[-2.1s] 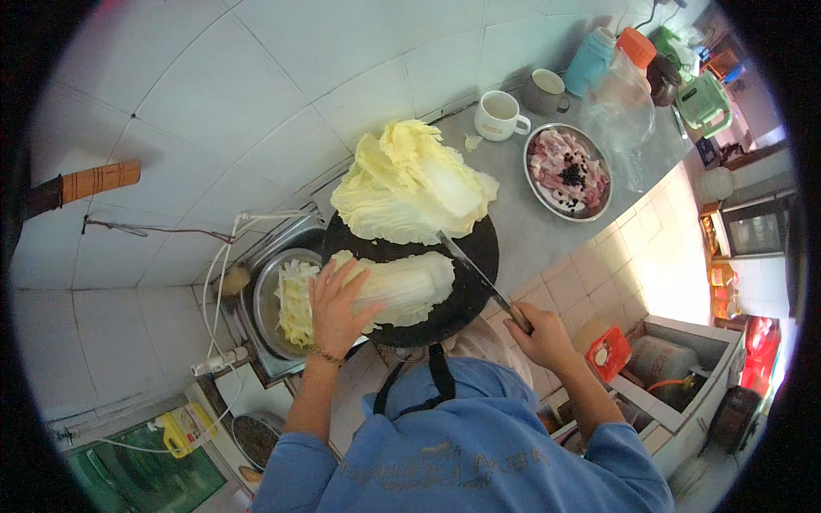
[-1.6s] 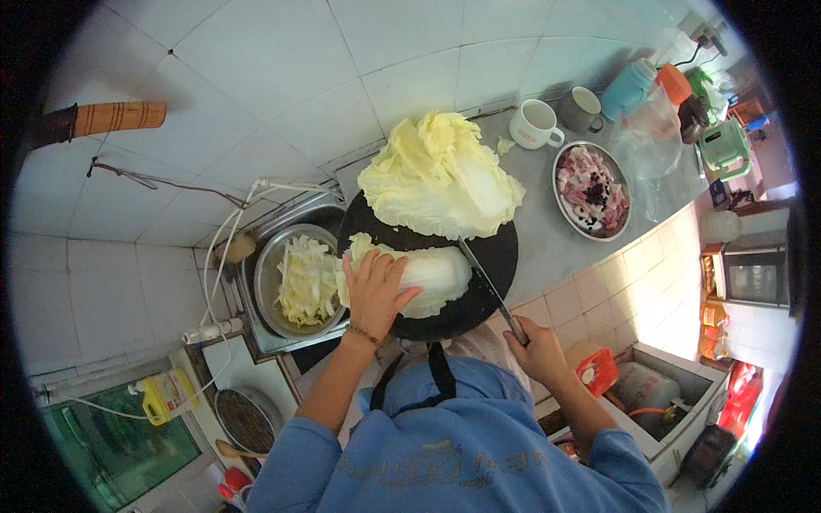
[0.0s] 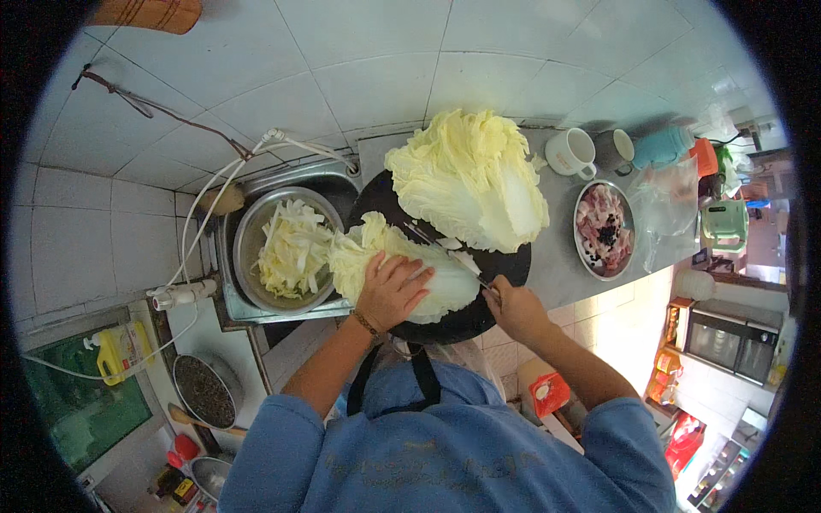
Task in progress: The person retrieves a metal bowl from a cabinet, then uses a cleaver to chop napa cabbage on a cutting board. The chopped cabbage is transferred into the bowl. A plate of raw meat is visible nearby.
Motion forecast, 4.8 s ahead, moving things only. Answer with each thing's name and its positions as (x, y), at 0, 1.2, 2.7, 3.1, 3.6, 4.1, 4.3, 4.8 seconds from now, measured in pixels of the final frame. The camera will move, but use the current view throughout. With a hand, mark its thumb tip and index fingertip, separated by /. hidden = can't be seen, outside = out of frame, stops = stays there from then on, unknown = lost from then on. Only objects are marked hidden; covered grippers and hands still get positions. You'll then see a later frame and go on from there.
steel cleaver: (449, 254) (467, 273) (455, 277) (438, 255) (445, 280) (433, 267) (440, 272) (471, 259)
smaller bunch of napa cabbage leaves: (400, 269) (402, 269) (401, 270) (404, 267) (405, 266) (406, 266) (409, 267) (420, 271)
left hand: (426, 293)/(432, 270) (428, 290)/(427, 268) (412, 285)/(408, 256) (412, 284)/(406, 258) (411, 285)/(405, 257) (410, 286)/(405, 255) (398, 292)/(398, 249) (419, 284)/(422, 238)
right hand: (486, 295)/(498, 290) (509, 328)/(522, 329) (483, 336)/(496, 333) (453, 304)/(466, 301) (463, 341)/(476, 341) (448, 319)/(459, 320) (460, 323)/(472, 323) (488, 314)/(503, 318)

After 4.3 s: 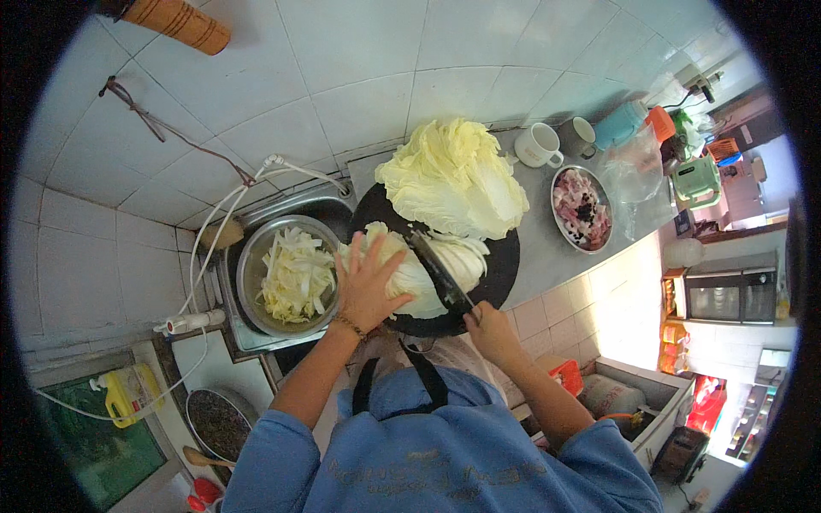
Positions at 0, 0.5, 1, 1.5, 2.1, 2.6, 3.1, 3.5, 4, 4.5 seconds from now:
steel cleaver: (439, 272) (466, 252) (417, 243) (431, 258) (394, 244) (437, 246) (414, 266) (430, 269) (432, 293) (411, 287)
left hand: (404, 295)/(398, 253) (422, 282)/(420, 238) (416, 284)/(401, 258) (416, 286)/(395, 265) (416, 286)/(407, 273) (415, 292)/(403, 276) (414, 290)/(401, 280) (414, 290)/(400, 280) (410, 301)/(396, 291) (411, 300)/(397, 289)
right hand: (466, 315)/(477, 314) (491, 298)/(505, 301) (455, 270)/(472, 268) (478, 281)/(498, 276) (439, 268)/(460, 264) (483, 281)/(503, 277) (453, 289)/(473, 282) (473, 290)/(496, 292) (475, 316)/(496, 307) (452, 311)/(467, 301)

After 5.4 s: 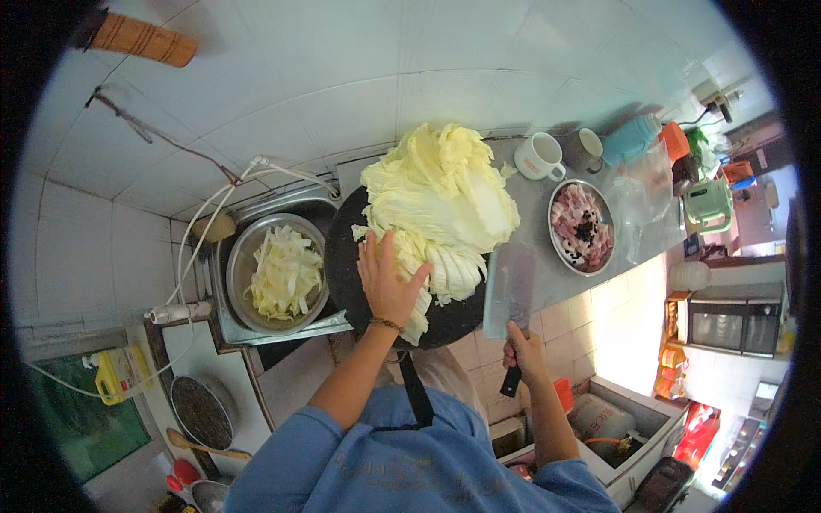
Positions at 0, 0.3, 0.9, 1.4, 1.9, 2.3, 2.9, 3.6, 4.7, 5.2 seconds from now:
steel cleaver: (509, 295) (472, 317) (460, 329) (341, 301) (328, 263) (522, 306) (518, 341) (463, 307) (407, 300) (321, 276)
smaller bunch of napa cabbage leaves: (423, 272) (441, 275) (433, 273) (295, 266) (282, 269) stops
small napa cabbage scraps: hidden hidden hidden (469, 262) (469, 262) (469, 262) (469, 262) (441, 273) (392, 264) hidden
left hand: (426, 269)/(387, 232) (438, 274)/(405, 241) (420, 268)/(385, 244) (278, 264)/(262, 269) (267, 281)/(271, 281) (306, 221)/(300, 215) (271, 224)/(268, 212) (328, 269)/(324, 258) (408, 289)/(387, 253) (263, 276)/(259, 267)
right hand: (509, 324)/(511, 342) (473, 337)/(477, 354) (456, 350)/(462, 360) (342, 312)/(363, 323) (359, 303)/(380, 305) (514, 352)/(510, 363) (506, 384)/(502, 392) (453, 368)/(459, 375) (396, 349)/(401, 362) (351, 331)/(366, 319)

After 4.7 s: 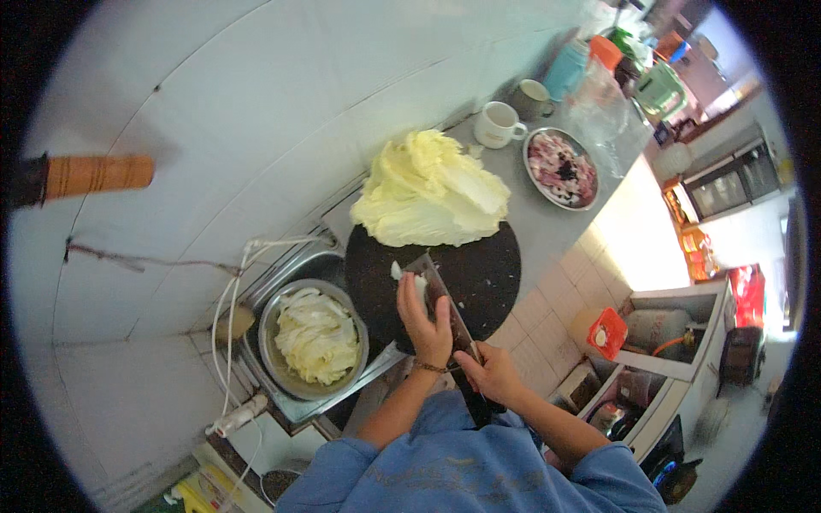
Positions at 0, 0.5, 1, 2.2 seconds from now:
steel cleaver: (444, 308) (358, 323) (424, 278) hidden
left hand: (441, 298)/(407, 275) (298, 347)/(290, 341) (293, 344)/(285, 338) (457, 200)/(467, 183)
right hand: (455, 355)/(465, 364) (410, 359)/(417, 341) (466, 305)/(466, 283) (612, 159)/(608, 150)

